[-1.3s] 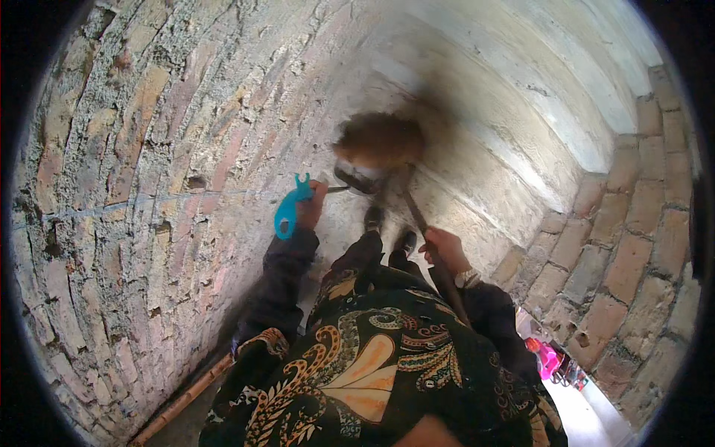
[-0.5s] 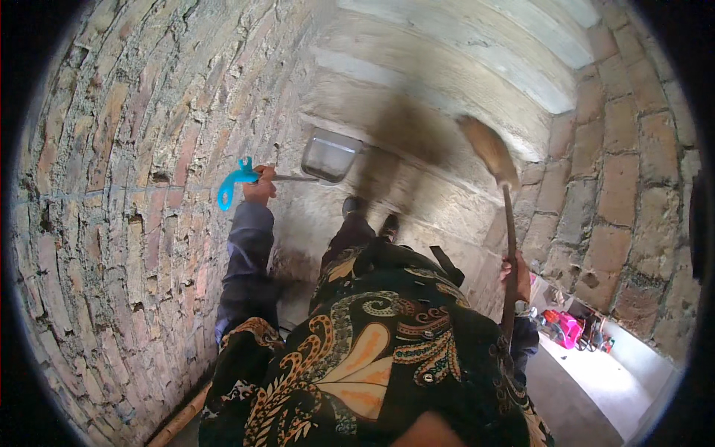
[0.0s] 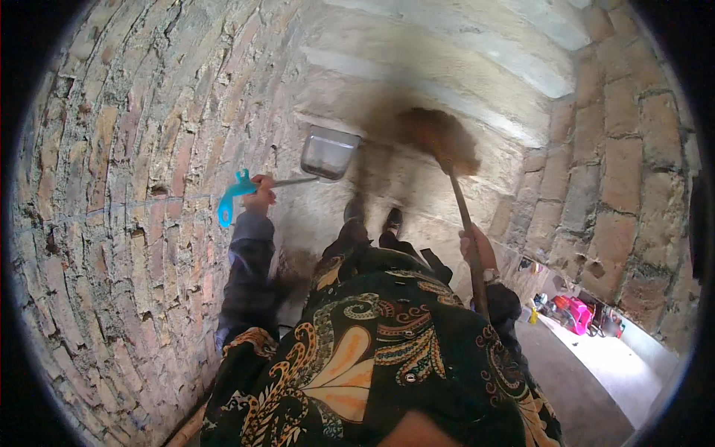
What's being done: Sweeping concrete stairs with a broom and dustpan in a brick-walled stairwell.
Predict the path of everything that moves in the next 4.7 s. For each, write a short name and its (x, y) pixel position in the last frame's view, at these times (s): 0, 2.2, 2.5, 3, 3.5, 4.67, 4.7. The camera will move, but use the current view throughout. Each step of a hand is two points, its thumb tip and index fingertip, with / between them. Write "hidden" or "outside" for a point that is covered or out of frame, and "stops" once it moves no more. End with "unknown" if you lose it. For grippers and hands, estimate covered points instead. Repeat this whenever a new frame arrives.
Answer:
straw broom with wooden handle: (450, 171) (334, 133) (335, 153) (338, 135) (373, 170) (488, 58) (483, 50)
metal dustpan with long teal-grip handle: (330, 153) (298, 149) (290, 163) (294, 149) (302, 144) (376, 68) (378, 64)
left hand: (270, 176)/(269, 179) (285, 173)/(285, 178) (280, 178)/(279, 181) (277, 176)/(279, 179) (287, 187)/(287, 190) (266, 104)/(266, 118) (269, 97)/(269, 110)
right hand: (472, 225)/(461, 233) (364, 180)/(367, 181) (389, 217)/(384, 224) (371, 177)/(371, 184) (408, 257)/(400, 256) (525, 134)/(509, 143) (522, 129)/(505, 138)

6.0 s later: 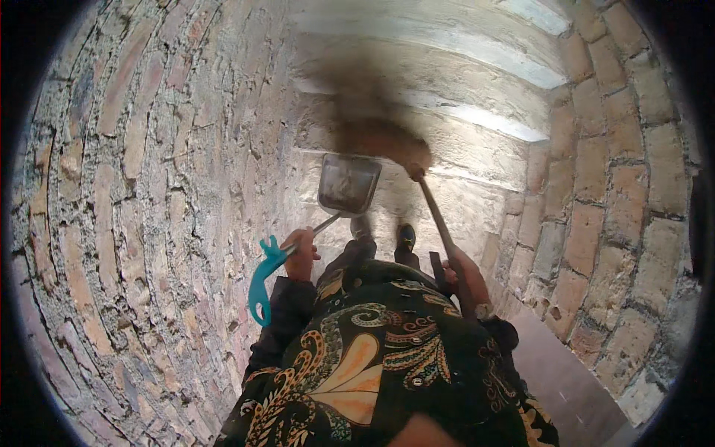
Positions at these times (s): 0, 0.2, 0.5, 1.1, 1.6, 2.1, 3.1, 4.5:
straw broom with wooden handle: (418, 174) (466, 173) (521, 186) (433, 187) (417, 219) (533, 206) (374, 167) (335, 143)
metal dustpan with long teal-grip handle: (347, 184) (344, 186) (357, 192) (365, 204) (362, 223) (373, 206) (321, 194) (288, 186)
left hand: (309, 231)/(312, 238) (319, 235)/(322, 241) (327, 234)/(328, 241) (349, 235)/(349, 241) (350, 240)/(352, 247) (340, 245)/(342, 250) (305, 234)/(310, 239) (276, 223)/(279, 229)
right hand: (457, 252)/(447, 255) (494, 258)/(485, 266) (532, 238)/(522, 242) (466, 239)/(458, 240) (469, 278)/(459, 278) (540, 260)/(531, 265) (421, 208)/(416, 217) (391, 204)/(388, 218)

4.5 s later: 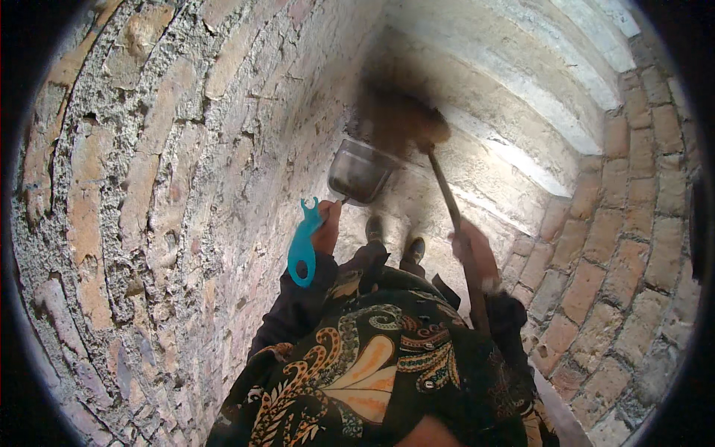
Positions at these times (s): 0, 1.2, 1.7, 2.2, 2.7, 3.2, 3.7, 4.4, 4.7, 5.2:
straw broom with wooden handle: (429, 150) (424, 173) (468, 233) (545, 255) (505, 249) (517, 216) (515, 251) (542, 228) (579, 223) (589, 180)
metal dustpan with long teal-grip handle: (360, 172) (383, 185) (386, 191) (438, 218) (469, 197) (453, 150) (429, 148) (435, 150) (453, 143) (466, 125)
left hand: (336, 206)/(335, 213) (358, 214)/(357, 220) (352, 236)/(352, 241) (362, 258)/(361, 261) (401, 200)/(396, 204) (398, 144)/(393, 151) (409, 108)/(393, 114) (403, 101)/(391, 104) (410, 107)/(394, 118) (389, 114)/(382, 126)
right hand: (466, 224)/(456, 235) (448, 215)/(444, 219) (496, 308)/(485, 307) (539, 307)/(530, 312) (505, 311)/(493, 314) (511, 306)/(498, 302) (496, 319)/(487, 317) (519, 318)/(510, 309) (553, 304)/(546, 300) (586, 236)/(578, 238)

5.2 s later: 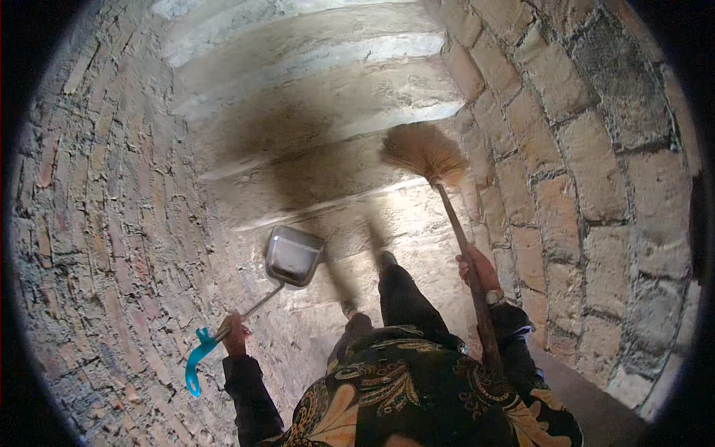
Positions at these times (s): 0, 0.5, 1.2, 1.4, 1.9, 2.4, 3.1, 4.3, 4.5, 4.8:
straw broom with wooden handle: (438, 184) (387, 198) (448, 169) (385, 171) (321, 222) (463, 176) (364, 225) (345, 196) (305, 210) (254, 259)
metal dustpan with long teal-grip handle: (293, 256) (296, 254) (281, 262) (282, 261) (283, 270) (284, 270) (296, 258) (243, 266) (238, 265) (242, 279)
left hand: (235, 316)/(241, 319) (238, 308)/(241, 310) (243, 310)/(246, 312) (243, 309)/(246, 310) (244, 309)/(251, 315) (251, 314)/(260, 319) (260, 288)/(269, 296) (229, 300)/(238, 306) stops
right hand: (470, 245)/(463, 252) (447, 268)/(437, 267) (486, 222)/(480, 227) (433, 215)/(425, 231) (401, 273)/(393, 277) (504, 223)/(497, 234) (426, 264)/(419, 270) (413, 232)/(408, 243) (374, 239)/(370, 246) (326, 285)/(332, 297)

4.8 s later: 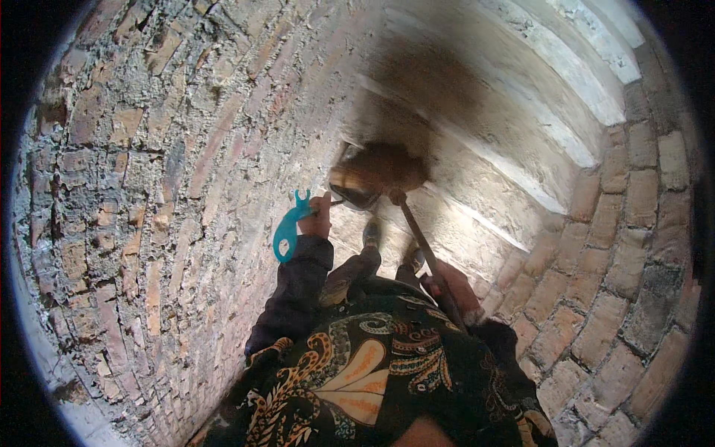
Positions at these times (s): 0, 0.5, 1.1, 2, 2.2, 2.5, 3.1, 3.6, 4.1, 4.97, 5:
straw broom with wooden handle: (399, 198) (412, 140) (394, 172) (401, 218) (445, 215) (514, 230) (512, 237) (420, 168) (408, 135) (421, 179) (401, 162)
metal dustpan with long teal-grip handle: (354, 194) (347, 173) (337, 178) (354, 180) (365, 192) (371, 193) (371, 187) (355, 178) (341, 173) (353, 179) (353, 179)
left hand: (329, 197)/(328, 209) (328, 196)/(326, 203) (306, 206)/(312, 200) (319, 197)/(318, 204) (322, 193)/(320, 200) (321, 194)/(318, 201) (319, 195)/(319, 201) (323, 201)/(323, 206) (322, 202)/(325, 208) (324, 197)/(321, 202) (322, 197)/(321, 203)
right hand: (443, 263)/(434, 272) (442, 194)/(435, 199) (435, 237)/(428, 244) (442, 276)/(435, 272) (478, 293)/(470, 287) (522, 296)/(513, 299) (519, 294)/(512, 298) (452, 214)/(442, 220) (442, 173)/(436, 177) (441, 206)/(435, 213) (435, 208)/(430, 214)

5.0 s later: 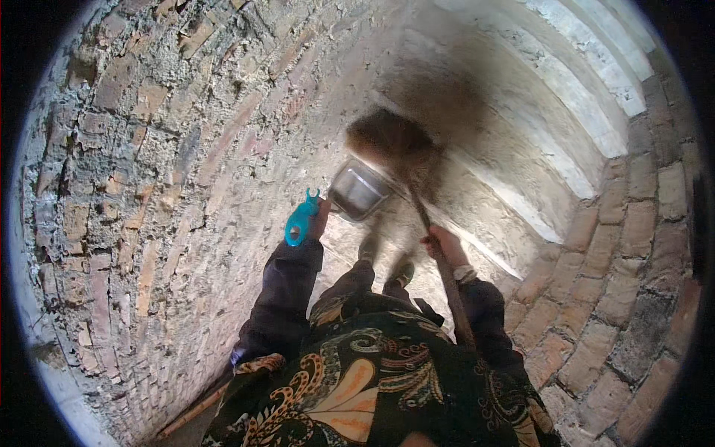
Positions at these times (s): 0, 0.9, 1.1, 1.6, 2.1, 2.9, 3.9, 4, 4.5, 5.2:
straw broom with wooden handle: (407, 179) (493, 228) (484, 236) (426, 223) (422, 211) (401, 210) (567, 252) (572, 243) (575, 217) (570, 219)
metal dustpan with long teal-grip handle: (359, 190) (371, 197) (375, 197) (371, 201) (372, 204) (359, 202) (377, 180) (380, 181) (402, 187) (451, 118)
left hand: (327, 203)/(325, 209) (330, 203)/(326, 209) (330, 203)/(328, 209) (327, 203)/(326, 210) (328, 205)/(327, 210) (329, 212)/(327, 216) (328, 217)/(325, 219) (321, 218)/(320, 220) (321, 222)/(320, 230) (351, 156)/(349, 165)
right hand: (435, 226)/(429, 232) (503, 298)/(495, 297) (490, 301)/(484, 304) (449, 283)/(440, 281) (453, 293)/(445, 293) (436, 281)/(426, 279) (546, 324)/(536, 322) (557, 311)/(548, 307) (577, 279)/(567, 283) (573, 272)/(562, 273)

